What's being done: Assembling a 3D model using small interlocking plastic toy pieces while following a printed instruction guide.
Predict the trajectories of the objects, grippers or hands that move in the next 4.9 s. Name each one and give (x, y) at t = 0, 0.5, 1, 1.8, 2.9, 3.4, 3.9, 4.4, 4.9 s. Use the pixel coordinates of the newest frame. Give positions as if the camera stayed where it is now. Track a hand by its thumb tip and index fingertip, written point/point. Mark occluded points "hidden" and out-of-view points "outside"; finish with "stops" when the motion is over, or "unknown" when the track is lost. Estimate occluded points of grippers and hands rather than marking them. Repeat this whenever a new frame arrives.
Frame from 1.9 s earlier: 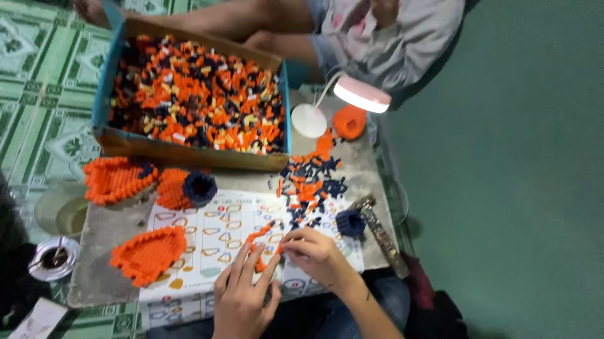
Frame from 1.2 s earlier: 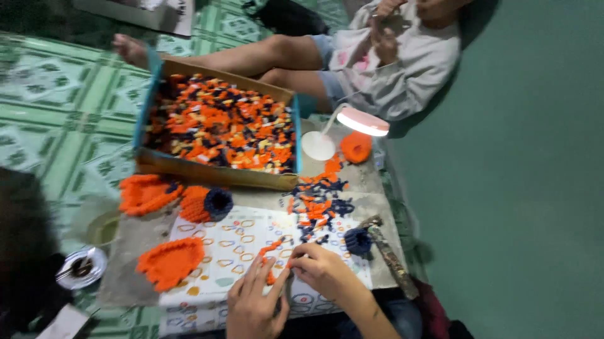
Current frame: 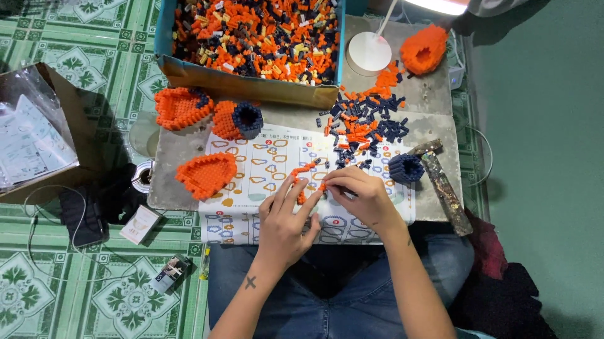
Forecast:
left hand: (316, 212)/(321, 191) (315, 212)/(321, 191) (316, 213)/(321, 193) (315, 214)/(320, 194) (306, 215)/(314, 201) (300, 219)/(311, 216) stops
right hand: (327, 188)/(326, 184) (327, 189)/(325, 184) (327, 189)/(325, 184) (326, 189)/(324, 186) (311, 208)/(319, 182) (314, 206)/(319, 180) (311, 207)/(318, 181) stops

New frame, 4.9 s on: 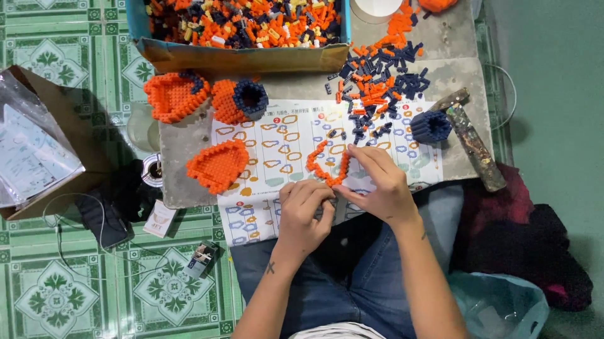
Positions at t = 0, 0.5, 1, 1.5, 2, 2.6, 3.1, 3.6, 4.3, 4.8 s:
curved orange brick chain: (327, 165) (328, 165) (328, 163) (325, 164) (321, 160) (320, 162) (315, 162) stops
left hand: (329, 195)/(337, 197) (329, 198)/(337, 199) (331, 192)/(338, 187) (338, 185)/(339, 173) (329, 185)/(335, 170) (327, 186)/(338, 166) (325, 186)/(335, 167) stops
right hand: (337, 184)/(347, 145) (339, 184)/(348, 147) (342, 180)/(352, 150) (381, 130)/(378, 124) (364, 139)/(365, 133) (346, 159)/(343, 160) (341, 163)/(339, 160) stops

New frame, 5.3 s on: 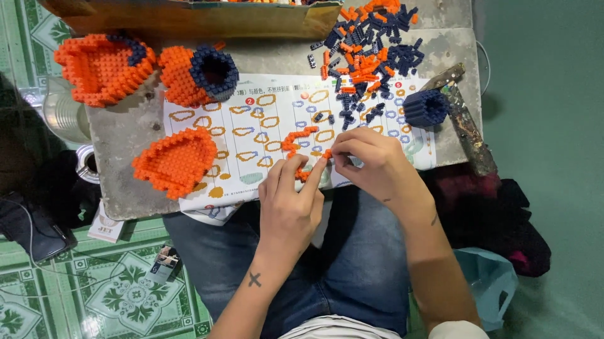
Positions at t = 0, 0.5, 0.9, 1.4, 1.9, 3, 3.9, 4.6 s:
curved orange brick chain: (303, 153) (303, 153) (305, 155) (313, 158) (319, 166) (322, 169) stops
left hand: (312, 181)/(325, 158) (317, 186)/(330, 158) (319, 187)/(330, 164) (318, 181)/(322, 151) (325, 202)/(334, 183) (310, 207)/(326, 200) (315, 212)/(330, 206) (322, 175)/(323, 155)
right hand: (335, 155)/(334, 150) (337, 156)/(338, 155) (344, 149)/(340, 158) (348, 162)/(337, 149) (336, 187)/(343, 145) (340, 183)/(347, 153) (347, 181)/(344, 166) (357, 118)/(350, 111)

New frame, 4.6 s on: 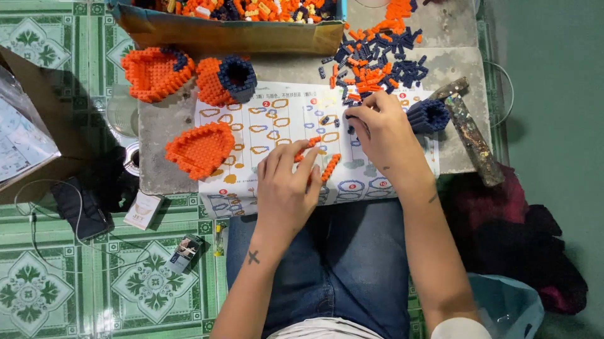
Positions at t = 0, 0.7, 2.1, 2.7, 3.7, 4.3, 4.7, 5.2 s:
small navy brick: (349, 115) (337, 128) (323, 141) (323, 140) (324, 141) (324, 137) (328, 144) (320, 141)
short navy brick: (324, 120) (324, 120) (324, 120) (324, 120) (324, 120) (324, 120) (320, 120) (344, 141)
left hand: (317, 165)/(319, 148) (322, 184)/(309, 150) (324, 191)/(313, 154) (325, 190)/(313, 154) (326, 190)/(313, 152) (327, 188)/(312, 152) stops
right hand: (353, 119)/(347, 112) (343, 137)/(339, 127) (329, 150)/(325, 140) (331, 150)/(326, 140) (332, 155)/(325, 144) (327, 152)/(321, 141) (325, 122)/(316, 110) (347, 147)/(340, 135)

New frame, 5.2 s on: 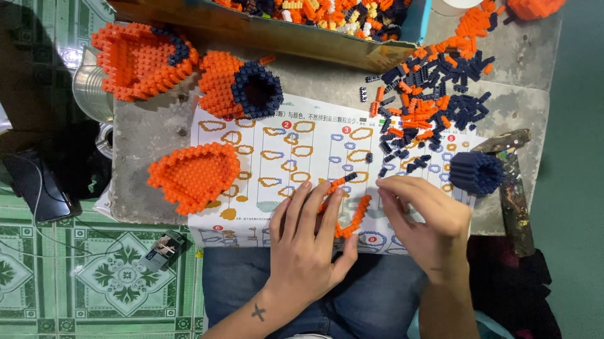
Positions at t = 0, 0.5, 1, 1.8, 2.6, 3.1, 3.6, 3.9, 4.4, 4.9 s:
short navy brick: (380, 184) (375, 181) (364, 176) (363, 174) (362, 174) (362, 174) hidden hidden hidden (368, 173)
left hand: (353, 236)/(336, 190) (366, 243)/(349, 195) (361, 240)/(349, 196) (361, 239)/(349, 196) (362, 238)/(349, 191) (363, 238)/(350, 191) (362, 239)/(352, 192) (363, 236)/(353, 191) (365, 239)/(350, 194) (351, 195)/(346, 170)
right hand: (384, 195)/(381, 182) (379, 193)/(378, 181) (367, 184)/(367, 174) (361, 183)/(365, 174) (362, 184)/(362, 175) (363, 184)/(363, 175) (362, 191)/(360, 171) (366, 195)/(362, 168) (363, 184)/(360, 170) (369, 184)/(370, 171)

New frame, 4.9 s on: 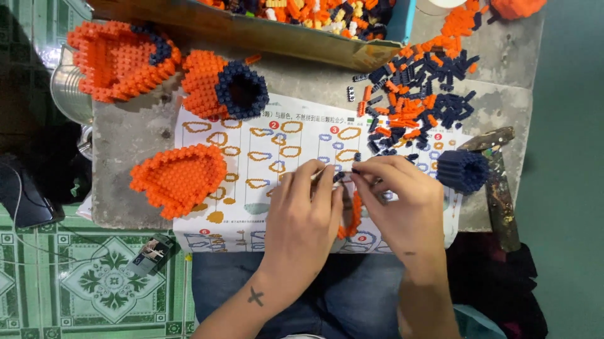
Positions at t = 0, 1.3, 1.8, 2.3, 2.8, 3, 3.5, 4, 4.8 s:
small navy brick: (339, 176) (355, 192) (357, 193) (359, 196) (359, 199) (357, 195) hidden hidden (340, 179)
short navy brick: (354, 169) (357, 190) (359, 192) (361, 193) (362, 196) (360, 192) hidden hidden hidden
tiny navy brick: hidden hidden hidden hidden hidden hidden hidden (375, 154) (362, 185)
left hand: (337, 193)/(331, 167) (349, 207)/(354, 186) (351, 210)/(357, 188) (353, 211)/(357, 191) (355, 214)/(359, 194) (351, 209)/(357, 191) (355, 210)/(352, 182) (372, 230)/(348, 183) (350, 241)/(337, 194)
right hand: (355, 181)/(355, 168) (360, 200)/(362, 186) (362, 204)/(366, 191) (364, 205)/(367, 192) (366, 209)/(369, 197) (363, 203)/(367, 190) (368, 146)/(376, 134) (383, 160)/(388, 151) (365, 195)/(367, 183)

